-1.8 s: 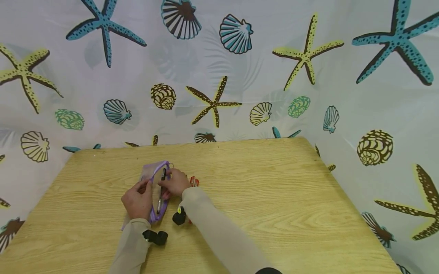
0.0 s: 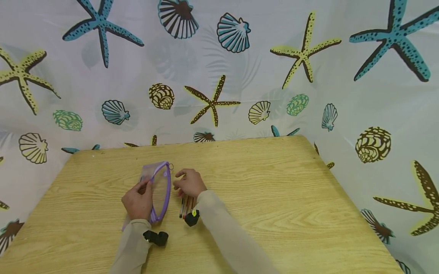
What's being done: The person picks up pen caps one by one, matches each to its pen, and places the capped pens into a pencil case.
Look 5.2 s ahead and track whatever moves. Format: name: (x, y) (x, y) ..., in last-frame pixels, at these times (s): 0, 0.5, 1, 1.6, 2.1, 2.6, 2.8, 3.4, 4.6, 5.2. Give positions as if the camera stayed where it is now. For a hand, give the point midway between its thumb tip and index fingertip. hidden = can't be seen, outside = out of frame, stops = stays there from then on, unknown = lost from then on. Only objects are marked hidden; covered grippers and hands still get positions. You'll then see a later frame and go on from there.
red capped pen: (193, 199) (193, 199) (193, 199) (193, 199) (193, 199) (193, 199) (193, 199) (192, 201) (200, 201) (202, 201)
right hand: (178, 177) (186, 179) (192, 179) (197, 180) (199, 182) (198, 184) (198, 184) (197, 187) (199, 185) (200, 181)

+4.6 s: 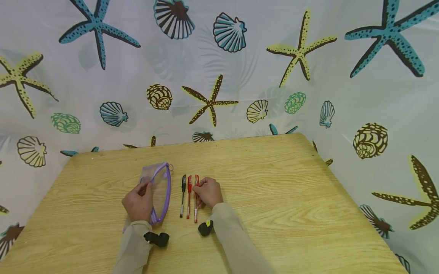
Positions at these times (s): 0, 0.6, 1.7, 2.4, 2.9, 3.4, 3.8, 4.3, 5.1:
red capped pen: (196, 198) (196, 197) (193, 194) (181, 192) (175, 190) (170, 192) (167, 192) (161, 194) (154, 193)
right hand: (198, 185) (199, 181) (197, 178) (185, 176) (179, 174) (174, 174) (169, 176) stops

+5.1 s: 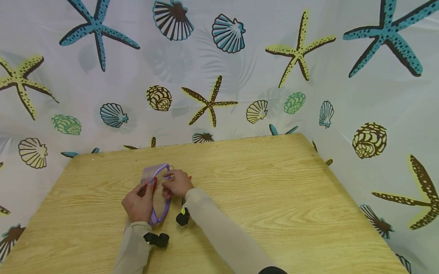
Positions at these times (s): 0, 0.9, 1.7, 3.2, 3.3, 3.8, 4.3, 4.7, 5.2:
right hand: (167, 177) (171, 177) (186, 173) (194, 179) (195, 180) (194, 183) (192, 184) (192, 187) (191, 189)

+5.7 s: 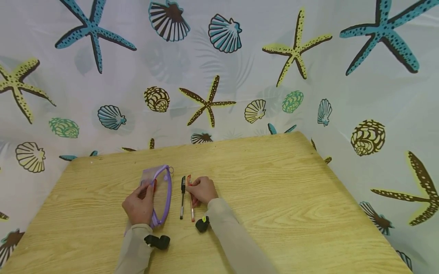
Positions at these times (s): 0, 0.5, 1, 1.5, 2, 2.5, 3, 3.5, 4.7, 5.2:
red capped pen: (191, 198) (192, 196) (191, 195) (187, 195) (179, 194) (173, 195) (167, 195) (163, 194) (154, 198) (154, 198)
right hand: (191, 186) (193, 181) (194, 179) (190, 179) (182, 178) (176, 178) (170, 178) (168, 178) (169, 178) (175, 177)

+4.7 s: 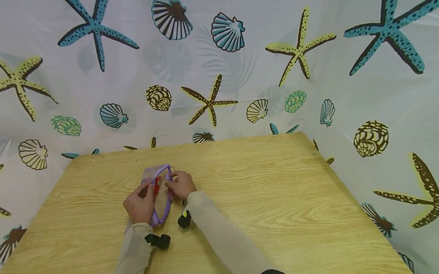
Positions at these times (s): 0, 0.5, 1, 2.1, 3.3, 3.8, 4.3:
black capped pen: (184, 200) (184, 200) (184, 200) (184, 197) (182, 194) (172, 194) (165, 196)
right hand: (170, 177) (177, 176) (184, 177) (186, 185) (184, 179) (175, 177) (169, 179)

